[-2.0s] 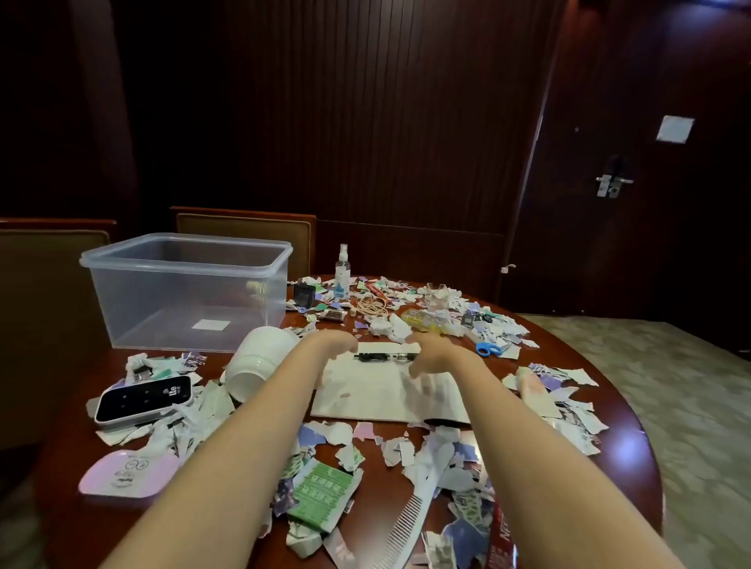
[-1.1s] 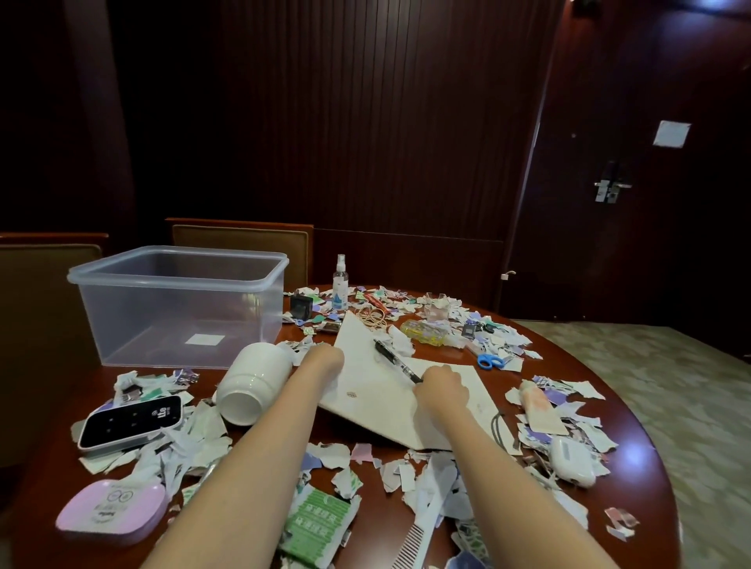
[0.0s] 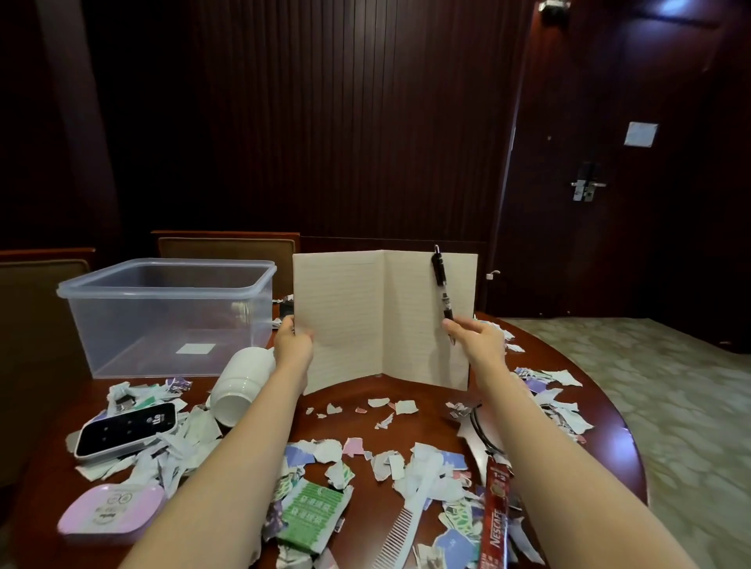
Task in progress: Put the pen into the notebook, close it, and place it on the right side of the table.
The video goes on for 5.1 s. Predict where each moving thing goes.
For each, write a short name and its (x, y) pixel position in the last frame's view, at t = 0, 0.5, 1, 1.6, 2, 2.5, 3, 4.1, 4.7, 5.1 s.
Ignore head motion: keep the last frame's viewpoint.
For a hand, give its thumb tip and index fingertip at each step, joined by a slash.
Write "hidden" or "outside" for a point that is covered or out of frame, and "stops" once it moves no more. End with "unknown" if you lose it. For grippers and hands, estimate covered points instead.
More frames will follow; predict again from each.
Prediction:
black-covered notebook: (385, 319) (380, 303) (368, 316) (380, 306) (394, 307) (450, 320) (591, 326) (484, 333) (547, 345) (561, 374)
black pen: (442, 285) (406, 253) (398, 282) hidden hidden hidden hidden hidden hidden hidden
left hand: (305, 326)/(305, 315) (302, 286)/(329, 291) (346, 302)/(364, 321) (371, 333)/(377, 328) (387, 320)/(380, 321) (449, 325)/(441, 323) (573, 363)/(569, 341) (506, 374)/(500, 376) (524, 378)/(527, 355) (572, 410)/(561, 388)
right hand: (445, 318)/(452, 314) (420, 286)/(426, 281) (417, 296)/(418, 297) (385, 342)/(392, 335) (445, 319)/(440, 314) (491, 334)/(494, 325) (642, 321)/(615, 310) (517, 342)/(506, 330) (597, 339)/(581, 327) (630, 395)/(615, 389)

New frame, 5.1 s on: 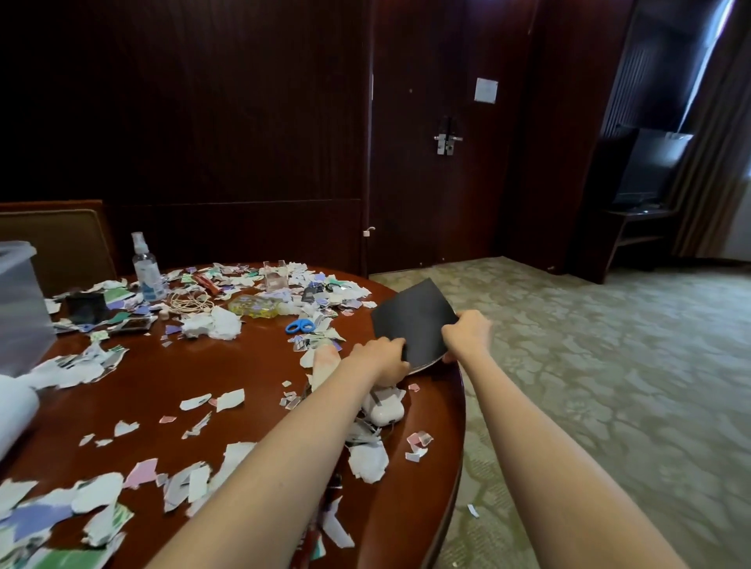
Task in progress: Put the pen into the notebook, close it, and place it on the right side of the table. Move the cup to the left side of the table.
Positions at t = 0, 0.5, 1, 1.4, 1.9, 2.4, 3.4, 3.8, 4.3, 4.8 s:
black-covered notebook: (415, 321) (395, 331) (401, 334) (409, 327) stops
white cup: (12, 413) (12, 413) (12, 413) (12, 413) (12, 413) (12, 413) outside outside outside outside
left hand: (407, 361)/(401, 339) (402, 360)/(390, 339) (353, 329)/(356, 338) (241, 312)/(261, 312) (66, 332)/(67, 334) outside outside outside outside outside
right hand: (455, 334)/(445, 331) (432, 341)/(445, 340) (404, 318)/(405, 319) (297, 330)/(293, 340) (148, 345)/(135, 358) (23, 396)/(24, 405) outside outside outside outside

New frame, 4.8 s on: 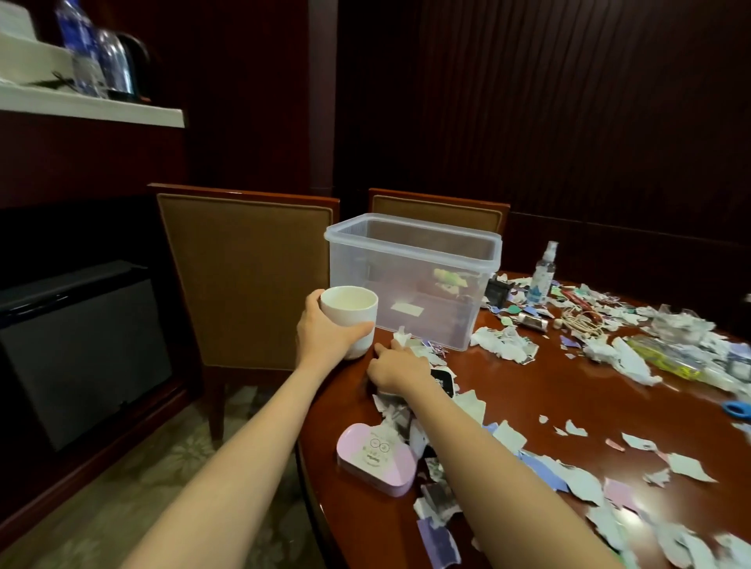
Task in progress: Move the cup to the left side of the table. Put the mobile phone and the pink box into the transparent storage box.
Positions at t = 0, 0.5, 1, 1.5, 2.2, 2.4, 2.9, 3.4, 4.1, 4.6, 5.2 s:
black mobile phone with white edge: (440, 382) (440, 382) (424, 398) (416, 398) (477, 351) (475, 315) (486, 179) (461, 168) (395, 229) (366, 281) (369, 298)
pink box: (375, 456) (375, 456) (375, 456) (381, 446) (433, 340) (440, 288) (461, 195) (438, 199) (395, 221) (360, 288) (358, 292)
left hand: (369, 321)/(324, 287) (375, 326)/(324, 293) (390, 375)/(400, 369) (373, 480)/(396, 427) (434, 359)/(436, 332) (445, 301)/(447, 279) (472, 194)/(470, 183) (446, 193)/(441, 187) (403, 221)/(386, 219) (375, 269)/(378, 266) (358, 265)/(367, 269)
right hand: (375, 363)/(377, 343) (403, 348)/(402, 326) (422, 386)/(422, 358) (420, 406)/(420, 366) (449, 360)/(467, 328) (458, 327)/(480, 298) (468, 221)/(495, 202) (446, 202)/(469, 175) (399, 224)/(412, 228) (373, 268)/(375, 266) (378, 291)/(374, 283)

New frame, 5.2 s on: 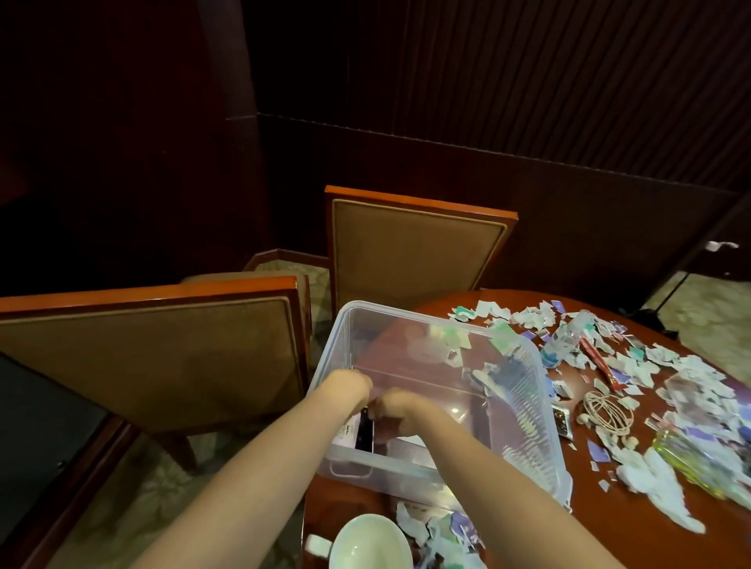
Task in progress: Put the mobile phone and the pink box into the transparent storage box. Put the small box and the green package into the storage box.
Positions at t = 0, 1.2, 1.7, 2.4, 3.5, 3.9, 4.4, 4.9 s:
pink box: (347, 431) (338, 443) stops
small silver and brown box: outside outside outside outside outside outside (511, 509) (423, 410)
green package: outside outside outside outside outside outside (543, 508) (449, 419)
left hand: (345, 407)/(354, 389) (372, 396)/(389, 389) (537, 458)/(557, 467) outside outside outside (513, 482)/(516, 493) (430, 395)/(413, 359)
right hand: (373, 417)/(369, 422) (413, 410)/(399, 407) (590, 480)/(565, 461) outside outside outside (535, 498)/(524, 490) (437, 416)/(442, 408)

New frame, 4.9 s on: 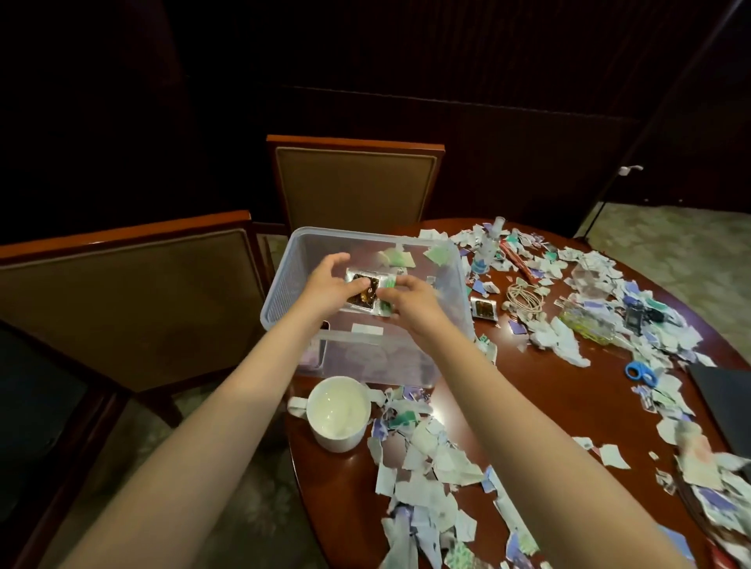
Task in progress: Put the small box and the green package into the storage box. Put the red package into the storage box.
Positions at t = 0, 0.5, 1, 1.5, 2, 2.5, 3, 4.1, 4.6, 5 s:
small silver and brown box: (364, 290) (332, 286) (328, 311) stops
green package: (386, 296) (348, 289) (336, 307) stops
red Nescafe package: (725, 557) (725, 557) (725, 557) (725, 557) (725, 557) (725, 557) (725, 557) outside (698, 556) (648, 473)
white comb: hidden hidden hidden hidden hidden hidden hidden outside outside (645, 493)
left hand: (367, 276)/(353, 255) (333, 275)/(331, 268) (317, 292)/(317, 291) (312, 287)/(317, 284) (331, 281)/(349, 288) (426, 298)/(440, 302) (536, 406)/(558, 416) outside (620, 546)/(611, 546) (576, 460)/(576, 468)
right hand: (375, 292)/(377, 285) (357, 290)/(342, 290) (347, 299)/(338, 301) (348, 299)/(342, 304) (392, 294)/(373, 299) (475, 314)/(458, 308) (552, 434)/(542, 428) outside outside/(729, 558) (658, 484)/(683, 476)

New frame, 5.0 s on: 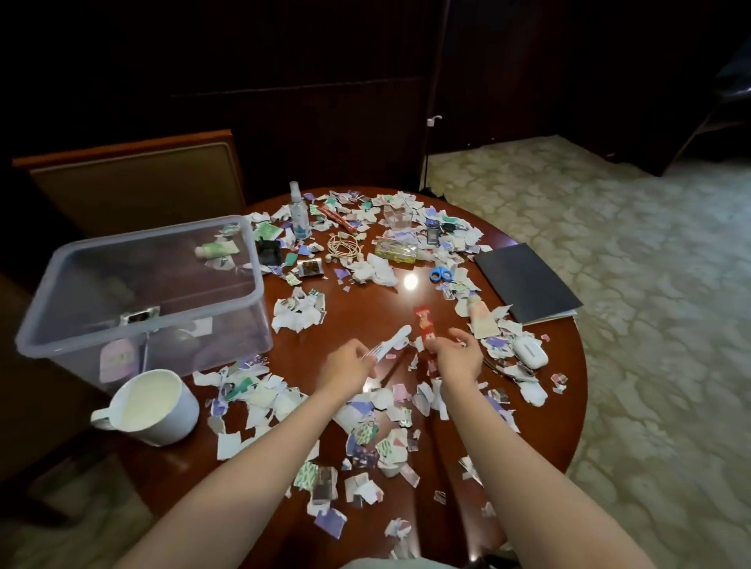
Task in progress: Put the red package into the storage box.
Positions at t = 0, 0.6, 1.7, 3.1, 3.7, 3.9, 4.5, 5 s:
red Nescafe package: (428, 340) (304, 311) (166, 268) (185, 289) (178, 285) (163, 289) stops
white comb: (385, 348) (305, 287) hidden hidden hidden hidden hidden hidden
left hand: (372, 353)/(372, 359) (270, 271)/(275, 295) (194, 277)/(186, 296) (151, 287)/(155, 292) (144, 275)/(151, 273) (144, 266)/(148, 269) (204, 236)/(216, 240) (317, 251)/(328, 254)
right hand: (429, 344)/(446, 331) (336, 318)/(336, 304) (223, 264)/(208, 255) (207, 289)/(213, 288) (220, 285)/(217, 279) (219, 274)/(215, 272) (255, 251)/(253, 253) (385, 289)/(381, 288)

